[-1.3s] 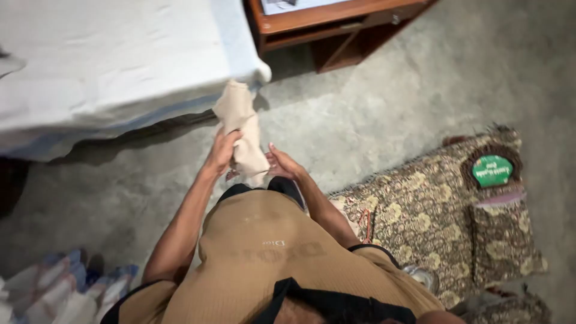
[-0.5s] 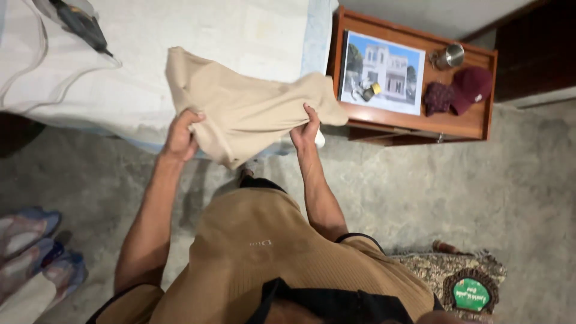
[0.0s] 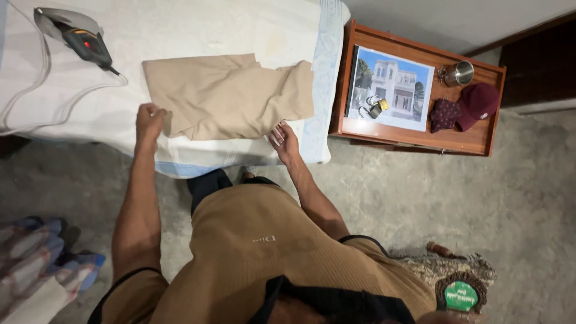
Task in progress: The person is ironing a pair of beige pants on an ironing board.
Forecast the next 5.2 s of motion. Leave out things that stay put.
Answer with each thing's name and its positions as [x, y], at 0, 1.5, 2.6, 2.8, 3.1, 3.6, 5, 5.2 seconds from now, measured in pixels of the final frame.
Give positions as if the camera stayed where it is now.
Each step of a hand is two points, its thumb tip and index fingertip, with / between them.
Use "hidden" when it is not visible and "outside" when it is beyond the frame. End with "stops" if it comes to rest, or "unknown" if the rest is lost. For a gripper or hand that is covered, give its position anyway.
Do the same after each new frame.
beige pants: [229, 99] [230, 72] [244, 87] [248, 85] [204, 32] [194, 36] [160, 24] [160, 24]
white iron power cord: [7, 126] [7, 126] [7, 126] [7, 126] [7, 126] [7, 126] outside [6, 54]
left hand: [166, 111]/[156, 105] [176, 47]/[176, 31] [218, 54]/[213, 50] [205, 38]/[208, 43] outside outside [41, 107]/[47, 101] outside
right hand: [283, 123]/[280, 121] [283, 82]/[285, 89] [269, 85]/[269, 77] [299, 99]/[297, 91] [325, 109]/[327, 103] [309, 100]/[307, 99] [37, 47]/[58, 28] [1, 30]/[26, 13]

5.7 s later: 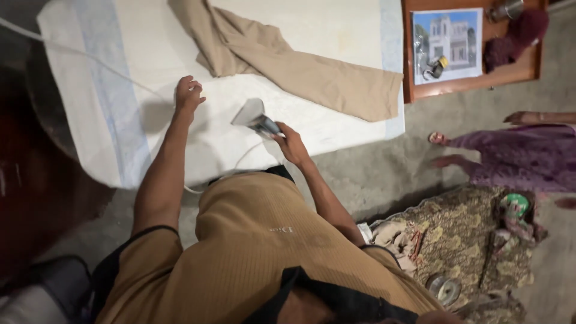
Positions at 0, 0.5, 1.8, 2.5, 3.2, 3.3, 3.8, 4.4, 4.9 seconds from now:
beige pants: [279, 61] [274, 58] [259, 58] [256, 58] [244, 30] [246, 49] [249, 58] [250, 56] [249, 68]
white iron power cord: [167, 100] [190, 71] stops
left hand: [201, 86]/[196, 77] [208, 60]/[197, 59] [139, 30]/[134, 47] [167, 63]/[160, 69] [105, 17]/[105, 22] [122, 46]/[120, 50] [158, 58]/[140, 37] [181, 70]/[176, 61] [169, 65]/[162, 56]
right hand: [272, 134]/[273, 121] [295, 136]/[291, 124] [350, 57]/[346, 59] [342, 58]/[339, 63] [369, 38]/[360, 44] [364, 52]/[356, 61] [342, 74]/[368, 66] [332, 74]/[332, 68] [328, 64]/[328, 50]

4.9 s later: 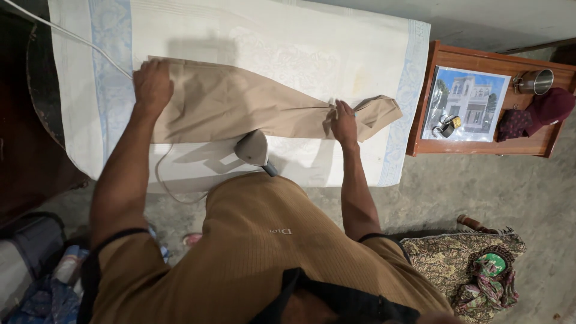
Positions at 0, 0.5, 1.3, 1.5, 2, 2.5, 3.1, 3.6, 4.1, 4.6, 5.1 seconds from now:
beige pants: [252, 103] [258, 103] [253, 110] [254, 107] [257, 104] [263, 30] [248, 77] [249, 84] [248, 96] stops
grey electric iron: [255, 151] [255, 151] [255, 151] [255, 151] [255, 151] [255, 151] [255, 151] [255, 151] [255, 153] [236, 170] [245, 174]
white iron power cord: [163, 157] [163, 157] [163, 157] [163, 157] [163, 157] [163, 157] [163, 157] [163, 157] [172, 212] [118, 183] [133, 180]
left hand: [170, 87]/[165, 76] [196, 73]/[193, 68] [159, 119]/[166, 111] [174, 106]/[172, 95] [166, 69]/[165, 71] [129, 30]/[133, 23] [166, 143]/[164, 126] [175, 148]/[154, 144] [161, 164]/[156, 164] [136, 173]/[125, 178] [181, 143]/[174, 149]
right hand: [333, 116]/[336, 103] [316, 117]/[318, 108] [325, 137]/[323, 128] [319, 139]/[320, 122] [326, 116]/[327, 109] [357, 81]/[356, 72] [344, 138]/[341, 130] [330, 145]/[346, 136] [262, 184]/[265, 175] [247, 198]/[248, 187] [265, 205]/[262, 186]

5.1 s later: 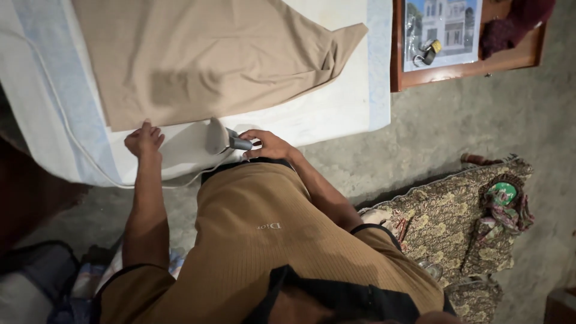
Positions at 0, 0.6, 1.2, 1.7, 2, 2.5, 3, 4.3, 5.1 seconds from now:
left hand: [148, 119]/[143, 128] [147, 102]/[148, 107] [149, 115]/[143, 112] [152, 106]/[138, 104] [184, 106]/[181, 103] [182, 91]/[172, 88] [306, 93]/[301, 82] [304, 88]/[301, 92] [299, 84]/[296, 94]
right hand: [246, 156]/[240, 138] [351, 62]/[351, 65] [346, 91]/[344, 95] [398, 54]/[375, 62] [359, 57]/[357, 61] [332, 78]/[333, 79] [347, 70]/[346, 72] [405, 23]/[409, 17] [390, 39]/[394, 35]

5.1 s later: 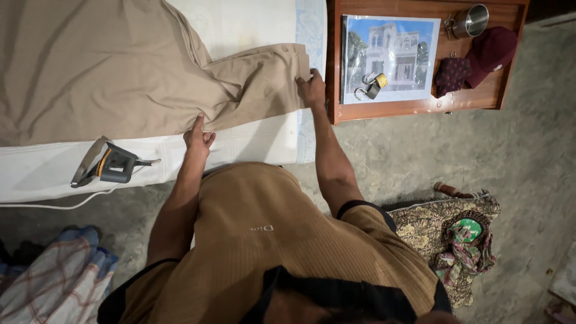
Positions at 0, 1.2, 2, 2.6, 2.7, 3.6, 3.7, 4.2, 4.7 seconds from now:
beige pants: [126, 76] [155, 78] [157, 94] [173, 76] stops
grey electric iron: [108, 164] [108, 164] [108, 164] [108, 164] [108, 164] [109, 181] [112, 175] [96, 173] [60, 177]
white iron power cord: [49, 206] [49, 206] [49, 206] [49, 206] [49, 206] [89, 182] [89, 181] [93, 184] [14, 148]
left hand: [201, 115]/[201, 124] [197, 130]/[189, 139] [208, 157]/[210, 161] [157, 213]/[158, 213] [139, 224]/[142, 224] [74, 227]/[69, 213] [85, 231]/[76, 218] [61, 226]/[62, 227] outside
right hand: [298, 77]/[308, 72] [327, 98]/[329, 107] [311, 116]/[319, 114] [156, 197]/[160, 183] [127, 211]/[126, 189] [86, 205]/[92, 190] [94, 191]/[96, 182] [77, 189]/[70, 178] outside/[21, 179]

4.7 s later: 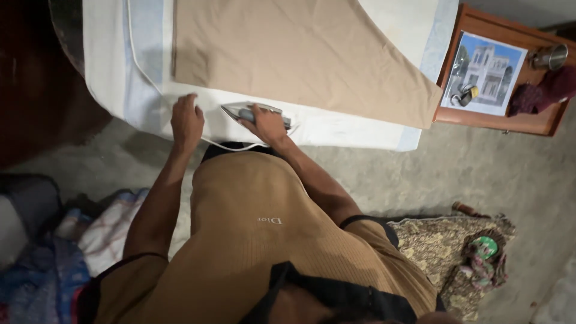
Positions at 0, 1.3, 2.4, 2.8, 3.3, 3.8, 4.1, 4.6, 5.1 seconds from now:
grey electric iron: [252, 115] [274, 94] [225, 15] outside outside outside outside outside outside
white iron power cord: [164, 96] [164, 96] [164, 96] [164, 96] [151, 101] [164, 116] [165, 107] [174, 24] [137, 56]
left hand: [200, 109]/[197, 101] [198, 78]/[184, 50] [176, 60]/[161, 54] [173, 54]/[158, 50] [183, 96]/[174, 90] [195, 105]/[190, 93] [201, 99]/[193, 104] [173, 20]/[158, 6] [191, 41]/[189, 25]
right hand: [239, 121]/[252, 107] [259, 86]/[275, 82] outside outside outside [257, 49]/[260, 49] [264, 35]/[260, 38] [272, 16]/[277, 31] outside

